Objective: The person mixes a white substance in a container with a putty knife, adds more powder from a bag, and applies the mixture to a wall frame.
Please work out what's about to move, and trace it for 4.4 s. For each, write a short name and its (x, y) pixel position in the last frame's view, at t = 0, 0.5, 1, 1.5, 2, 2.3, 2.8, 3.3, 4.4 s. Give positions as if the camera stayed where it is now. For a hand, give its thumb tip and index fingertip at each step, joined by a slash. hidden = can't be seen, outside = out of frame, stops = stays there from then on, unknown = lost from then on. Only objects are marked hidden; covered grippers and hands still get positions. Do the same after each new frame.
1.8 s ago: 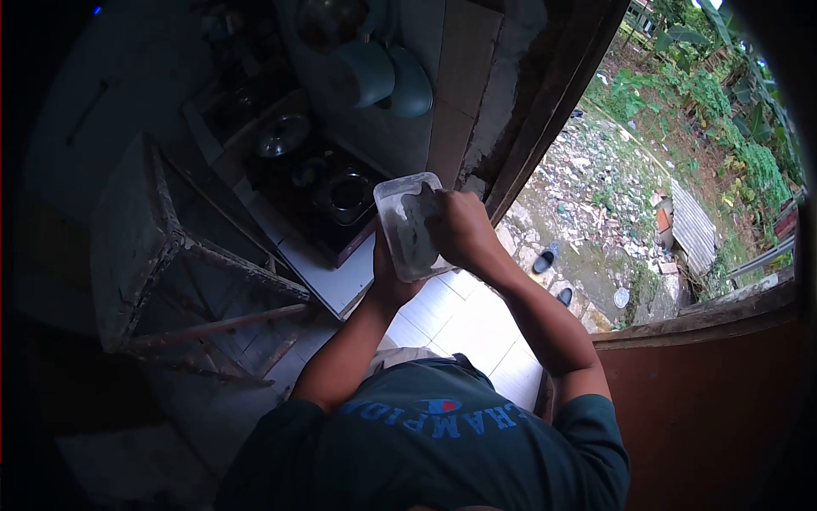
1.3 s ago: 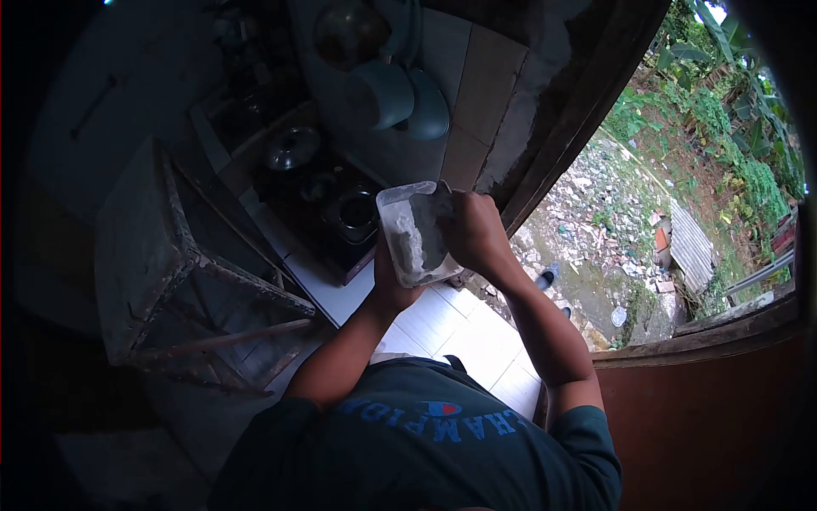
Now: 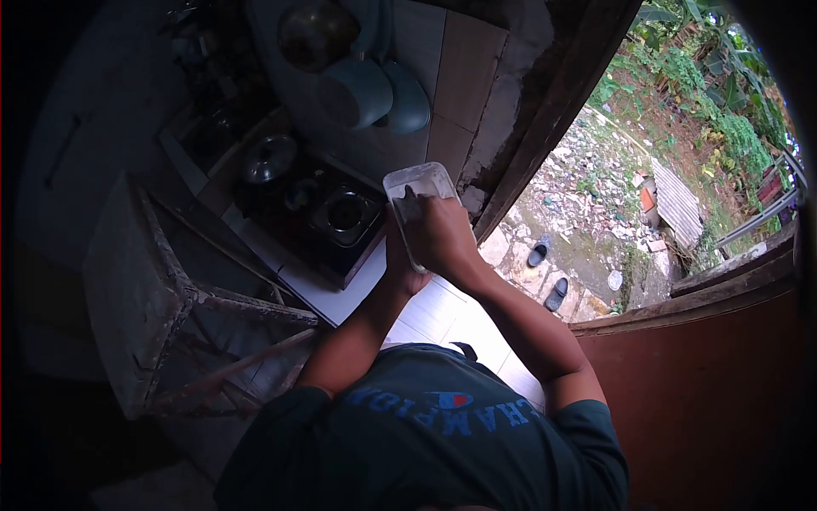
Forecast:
wide putty knife with reddish grip: (411, 215) (442, 190) (442, 179) (445, 192) (470, 207) (472, 209) (447, 213) (429, 219) (429, 210)
right hand: (414, 223)/(420, 215) (448, 188)/(455, 181) (454, 186)/(446, 171) (465, 201)/(455, 193) (482, 209)/(480, 207) (474, 215)/(484, 219) (453, 214)/(463, 222) (437, 218)/(445, 216) (439, 208)/(449, 204)

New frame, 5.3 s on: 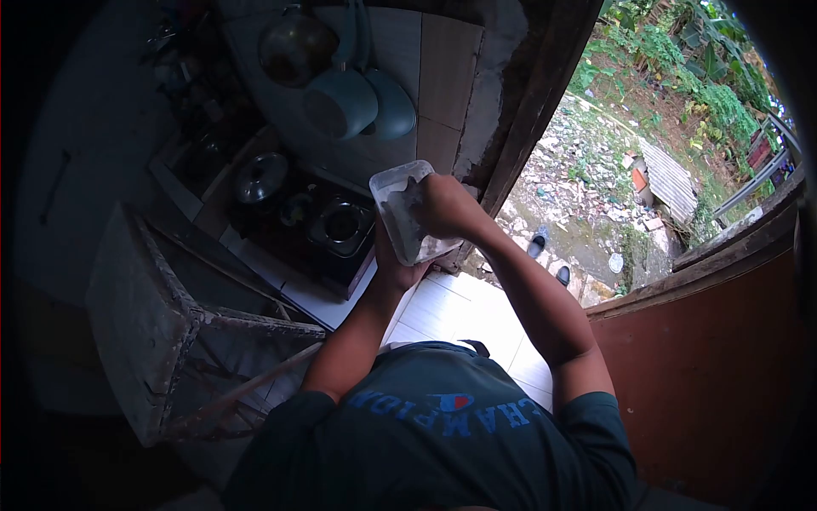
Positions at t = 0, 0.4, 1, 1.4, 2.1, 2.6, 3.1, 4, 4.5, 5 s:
clear rectangular plastic container: (412, 213) (415, 217) (420, 220) (421, 223) (426, 213) (422, 213) (419, 210) (406, 217) (392, 219) (397, 220)
wide putty knife with reddish grip: (408, 208) (414, 209) (418, 214) (430, 212) (430, 203) (433, 204) (438, 200) (436, 202) (399, 208) (416, 207)
left hand: (380, 209)/(421, 195) (382, 212)/(423, 200) (386, 215)/(424, 201) (389, 218)/(426, 205) (390, 204)/(429, 192) (388, 202)/(429, 190) (381, 199)/(423, 187) (368, 209)/(412, 193) (355, 221)/(396, 193) (362, 214)/(403, 199)
right hand: (422, 208)/(428, 202) (422, 210)/(428, 205) (425, 217)/(433, 209) (442, 209)/(450, 204) (447, 195)/(452, 192) (443, 202)/(448, 198) (450, 196)/(455, 193) (444, 197)/(454, 198) (409, 211)/(418, 206) (421, 209)/(425, 194)

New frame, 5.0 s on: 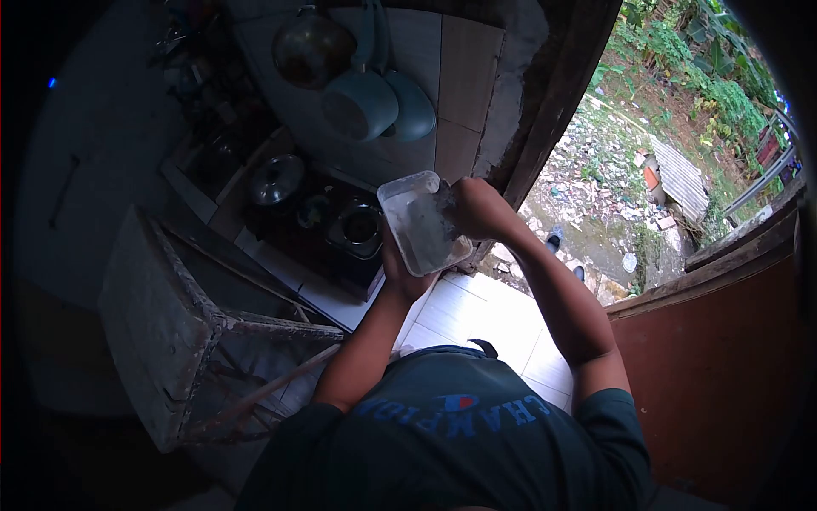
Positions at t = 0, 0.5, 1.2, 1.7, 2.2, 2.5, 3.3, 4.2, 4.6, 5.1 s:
wide putty knife with reddish grip: (442, 211) (453, 202) (446, 208) (415, 217) (446, 196) (420, 217) (440, 205) (433, 210) (443, 199) (448, 190)
left hand: (389, 217)/(429, 203) (402, 211)/(439, 197) (403, 215)/(441, 199) (405, 217)/(440, 205) (390, 218)/(427, 201) (398, 220)/(437, 203) (400, 212)/(437, 196) (401, 210)/(439, 193) (408, 214)/(438, 187) (403, 208)/(440, 191)
right hand: (447, 213)/(450, 198) (457, 205)/(463, 200) (455, 214)/(463, 207) (424, 230)/(432, 225) (453, 200)/(463, 198) (432, 221)/(442, 220) (448, 212)/(452, 202) (448, 215)/(450, 204) (455, 201)/(455, 195) (455, 196)/(459, 193)

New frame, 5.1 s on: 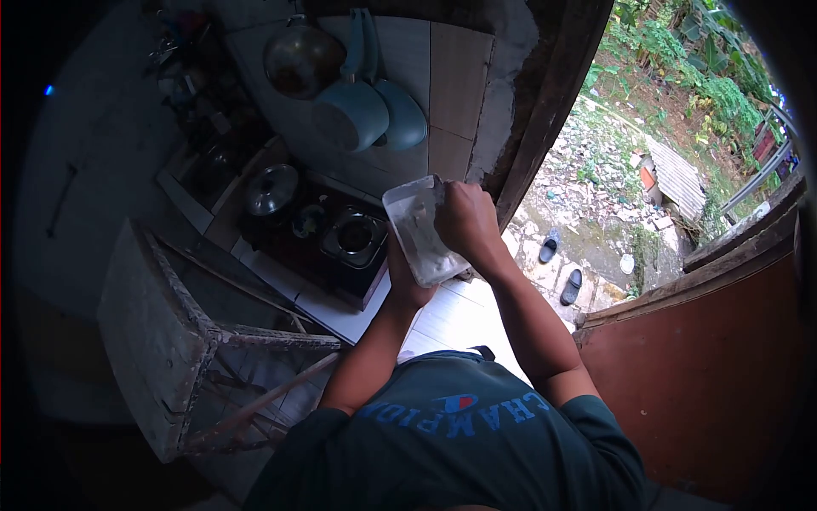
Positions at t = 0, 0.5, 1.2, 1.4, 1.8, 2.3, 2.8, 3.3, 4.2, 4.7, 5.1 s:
wide putty knife with reddish grip: (438, 202) (414, 207) (439, 202) (420, 217) (429, 210) (423, 215) (414, 221) (409, 217) (422, 206) (434, 188) (417, 213)
right hand: (445, 207)/(449, 204) (421, 215)/(425, 208) (443, 209)/(445, 199) (431, 222)/(434, 211) (431, 215)/(437, 209) (425, 220)/(435, 211) (423, 228)/(426, 217) (417, 228)/(421, 222) (425, 211)/(428, 199) (436, 197)/(439, 185) (430, 214)/(433, 211)

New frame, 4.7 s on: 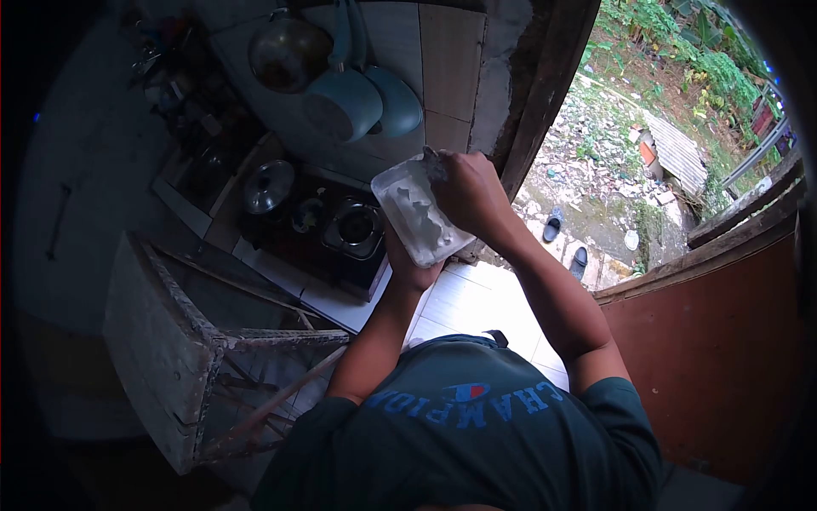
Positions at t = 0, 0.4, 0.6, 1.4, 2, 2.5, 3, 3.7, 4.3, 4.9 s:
clear rectangular plastic container: (421, 211) (416, 208) (407, 205) (365, 212) (354, 213) (366, 222) (369, 221) (364, 226) (361, 226) (354, 229)
wide putty knife with reddish grip: (434, 174) (418, 200) (430, 186) (334, 212) (356, 183) (379, 210) (358, 213) (364, 215) (356, 205) (357, 220)
left hand: (385, 207)/(425, 186) (385, 203)/(422, 182) (376, 206)/(406, 183) (332, 216)/(353, 201) (320, 209)/(355, 186) (335, 215)/(372, 196) (338, 214)/(373, 198) (337, 218)/(373, 205) (331, 220)/(369, 204) (330, 226)/(361, 209)
right hand: (437, 183)/(439, 171) (431, 201)/(434, 198) (436, 190)/(437, 183) (346, 226)/(352, 219) (360, 192)/(362, 180) (379, 216)/(387, 207) (359, 218)/(372, 209) (365, 224)/(375, 212) (361, 212)/(369, 204) (360, 230)/(368, 217)

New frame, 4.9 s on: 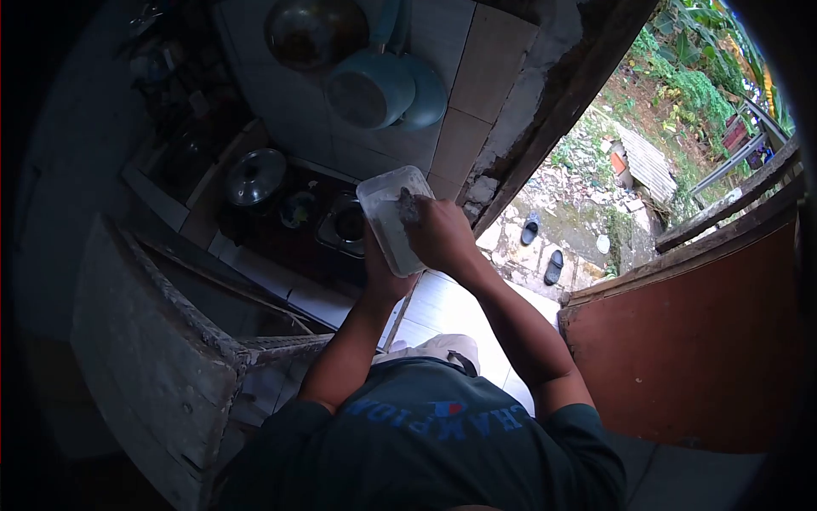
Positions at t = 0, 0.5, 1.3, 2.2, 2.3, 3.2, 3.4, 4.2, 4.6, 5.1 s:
clear rectangular plastic container: (400, 220) (403, 227) (385, 308) outside outside outside outside (413, 472) (410, 473) (402, 471)
wide putty knife with reddish grip: (406, 211) (407, 212) (387, 295) outside outside outside (409, 507) (404, 466) (401, 468) (392, 466)
left hand: (372, 215)/(408, 199) (372, 221)/(405, 201) (347, 330)/(367, 290) outside outside outside outside (429, 482)/(415, 478) (423, 483)/(412, 476) (417, 480)/(404, 474)
right hand: (411, 221)/(416, 208) (416, 225)/(415, 209) (389, 307)/(388, 286) outside outside outside (382, 477)/(380, 477) (356, 448)/(352, 443) (360, 443)/(356, 441) (364, 434)/(362, 433)

